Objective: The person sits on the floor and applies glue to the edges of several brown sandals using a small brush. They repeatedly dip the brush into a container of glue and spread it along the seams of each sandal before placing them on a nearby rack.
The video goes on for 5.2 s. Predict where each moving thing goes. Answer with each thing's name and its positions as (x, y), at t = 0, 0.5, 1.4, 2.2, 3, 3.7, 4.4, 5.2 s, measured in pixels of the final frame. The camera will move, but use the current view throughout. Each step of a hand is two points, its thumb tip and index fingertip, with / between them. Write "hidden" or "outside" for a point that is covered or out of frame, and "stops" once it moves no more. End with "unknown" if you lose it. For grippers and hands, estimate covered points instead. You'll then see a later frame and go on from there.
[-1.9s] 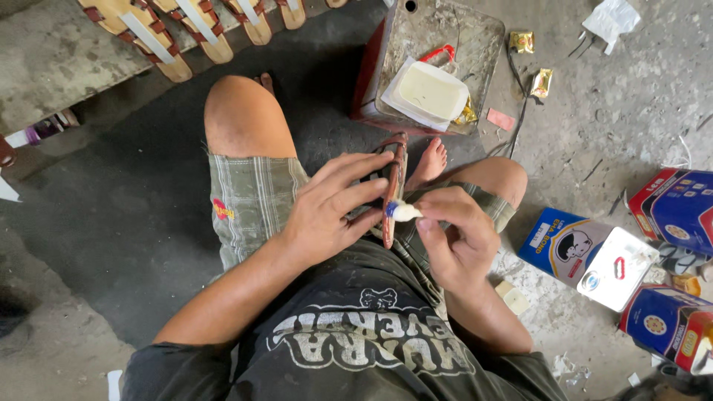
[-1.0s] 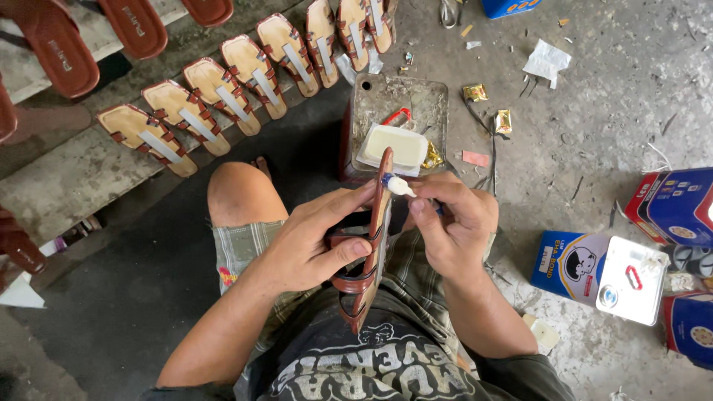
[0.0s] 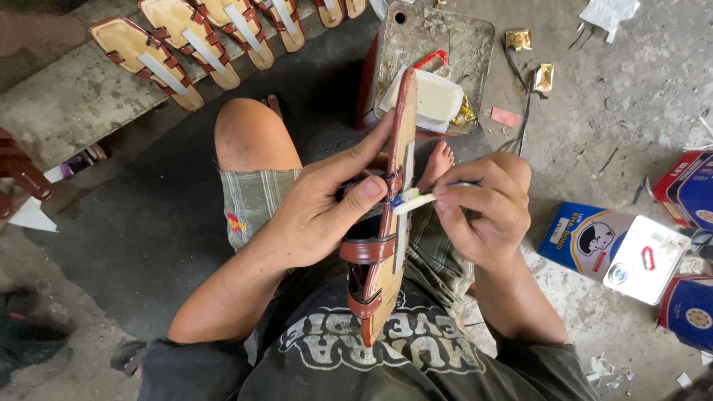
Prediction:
white and blue toothbrush: (432, 197) (436, 194) (456, 111) (415, 200) (420, 222) (422, 249) (420, 256) (416, 266)
brown strappy sandal with tan sole: (388, 209) (390, 209) (365, 205) (376, 199) (372, 183) (370, 178) (364, 179) (360, 182)
left hand: (382, 184)/(388, 117) (380, 183)/(380, 117) (341, 161)/(359, 169) (362, 183)/(371, 182) (361, 186)/(368, 174) (357, 176)/(365, 173) (352, 171)/(358, 169) (343, 165)/(355, 161)
right hand: (438, 191)/(446, 191) (446, 190)/(450, 187) (460, 114)/(457, 109) (418, 205)/(421, 199) (425, 221)/(427, 217) (425, 242)/(428, 238) (422, 250)/(426, 245) (419, 257)/(422, 254)

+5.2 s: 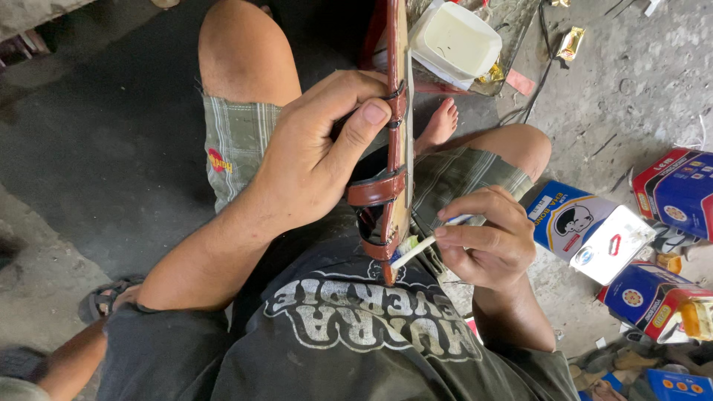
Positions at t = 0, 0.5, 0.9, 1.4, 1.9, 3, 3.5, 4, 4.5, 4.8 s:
white and blue toothbrush: (432, 238) (491, 244) (536, 100) (579, 88) (496, 134) (456, 92) (525, 87) (443, 107) (442, 151) (500, 190)
brown strappy sandal with tan sole: (393, 134) (397, 123) (382, 141) (389, 129) (305, 156) outside outside stops
brown strappy sandal with tan sole: hidden hidden outside outside outside outside outside (8, 124) (331, 48) (396, 144)
left hand: (381, 109)/(391, 105) (350, 87)/(374, 84) (382, 188)/(349, 90) (293, 200)/(221, 117) (267, 163)/(154, 90) outside outside outside (341, 209)/(327, 174) (310, 95)/(380, 16)
right hand: (435, 229)/(442, 227) (484, 231)/(474, 222) (502, 139)/(494, 102) (445, 150)/(498, 87) (386, 205)/(431, 137) (433, 82)/(435, 98) (465, 88)/(464, 99) (414, 101)/(413, 103) (377, 170)/(406, 166) (444, 216)/(468, 210)

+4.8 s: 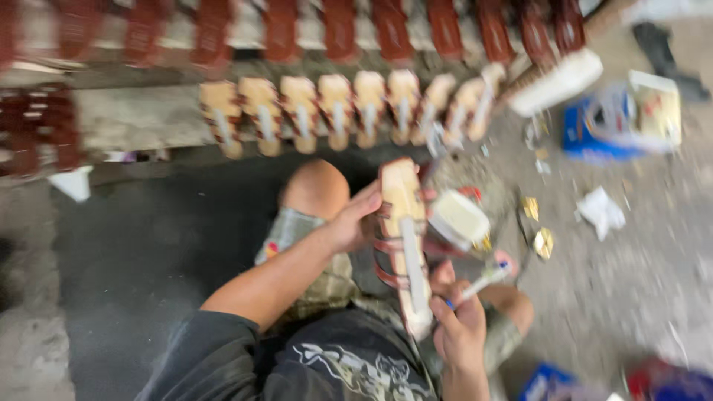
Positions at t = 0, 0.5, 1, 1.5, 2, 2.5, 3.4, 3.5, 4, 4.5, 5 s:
white and blue toothbrush: (474, 288) (491, 215) (492, 243) (460, 262) (465, 269) (463, 280) (465, 287) (470, 281) (473, 273) (505, 315) (492, 219)
brown strappy sandal with tan sole: (404, 245) (401, 242) (400, 228) (422, 224) (423, 229) (432, 248) (440, 263) (440, 267) (439, 289) (429, 293) (388, 284)
left hand: (373, 194)/(409, 170) (418, 249)/(407, 193) (416, 254)/(411, 201) (423, 266)/(437, 254) (421, 279)/(435, 274) (432, 284)/(448, 256) (444, 299)/(457, 224) (447, 301)/(459, 224) (444, 298)/(454, 227) (430, 277)/(439, 224) (396, 218)/(412, 221)
right hand: (433, 302)/(451, 302) (491, 224)/(491, 215) (495, 248)/(492, 239) (465, 270)/(466, 261) (469, 274)/(475, 268) (465, 285)/(469, 279) (468, 287)/(475, 279) (473, 283)/(479, 278) (478, 275)/(484, 273) (507, 303)/(504, 298) (486, 215)/(485, 212)

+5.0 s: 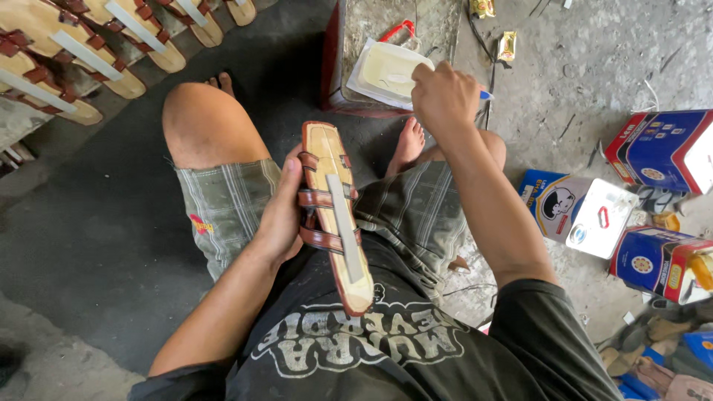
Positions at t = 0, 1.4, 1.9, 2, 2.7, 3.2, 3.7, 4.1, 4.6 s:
white and blue toothbrush: (429, 85) (393, 204) (395, 205) (398, 215) (367, 215) (418, 74) (404, 154) (385, 193) (393, 210)
brown strappy sandal with tan sole: (335, 217) (351, 221) (349, 219) (348, 215) (322, 213) (332, 219) (337, 197) (354, 216) (351, 209)
left hand: (289, 157)/(321, 143) (329, 191)/(328, 136) (330, 195)/(326, 132) (330, 193)/(327, 131) (263, 164)/(296, 123) (299, 194)/(307, 129) (316, 182)/(297, 115) (345, 210)/(321, 131) (343, 202)/(309, 126)
right hand: (420, 82)/(419, 79) (399, 200)/(401, 195) (402, 202)/(405, 199) (404, 210)/(408, 203) (374, 212)/(374, 208) (418, 75)/(419, 72) (408, 158)/(406, 148) (390, 194)/(393, 185) (400, 208)/(401, 201)

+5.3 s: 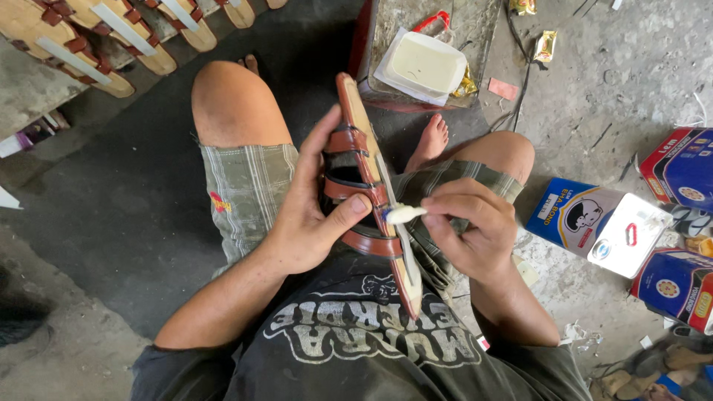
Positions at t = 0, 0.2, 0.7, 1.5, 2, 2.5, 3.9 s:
white and blue toothbrush: (422, 211) (433, 227) (412, 218) (438, 202) (412, 177) (402, 209) (420, 259)
brown strappy sandal with tan sole: (373, 197) (369, 187) (355, 174) (370, 92) (378, 120) (373, 116) (362, 120)
left hand: (368, 201)/(334, 114) (367, 204)/(323, 116) (330, 186)/(303, 86) (328, 161)/(391, 146) (342, 191)/(387, 156) (338, 175)/(381, 187) (332, 140)/(379, 139)
right hand: (429, 209)/(433, 200) (437, 224)/(440, 215) (420, 216)/(424, 209) (409, 210)/(410, 181) (419, 175)/(424, 172) (413, 201)/(416, 200) (387, 217)/(415, 216)

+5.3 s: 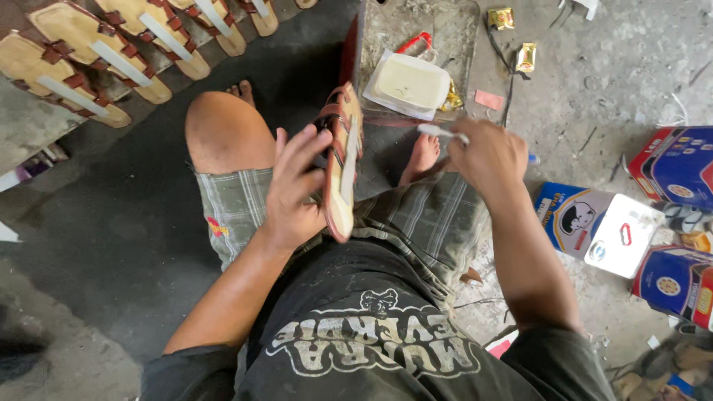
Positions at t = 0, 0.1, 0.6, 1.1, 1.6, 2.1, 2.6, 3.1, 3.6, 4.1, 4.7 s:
white and blue toothbrush: (459, 137) (427, 165) (397, 214) (400, 237) (406, 222) (435, 179) (450, 158) (439, 176) (432, 181) (433, 177) (426, 177)
brown strappy sandal with tan sole: (341, 162) (348, 165) (357, 176) (351, 161) (369, 194) (384, 209) (379, 228) (372, 230) (363, 232) (361, 213) (368, 215)
left hand: (346, 185)/(328, 176) (350, 191)/(331, 192) (357, 201)/(351, 224) (350, 194)/(349, 191) (367, 217)/(366, 193) (373, 235)/(390, 190) (372, 236)/(395, 168) (372, 236)/(392, 146) (365, 231)/(380, 137) (350, 194)/(372, 181) (357, 199)/(370, 183)
right hand: (456, 141)/(455, 132) (433, 170)/(430, 158) (400, 216)/(401, 206) (401, 240)/(400, 230) (405, 227)/(408, 215) (432, 186)/(436, 175) (448, 163)/(456, 152) (436, 178)/(445, 170) (434, 178)/(441, 174) (434, 179)/(438, 171) (428, 174)/(433, 168)

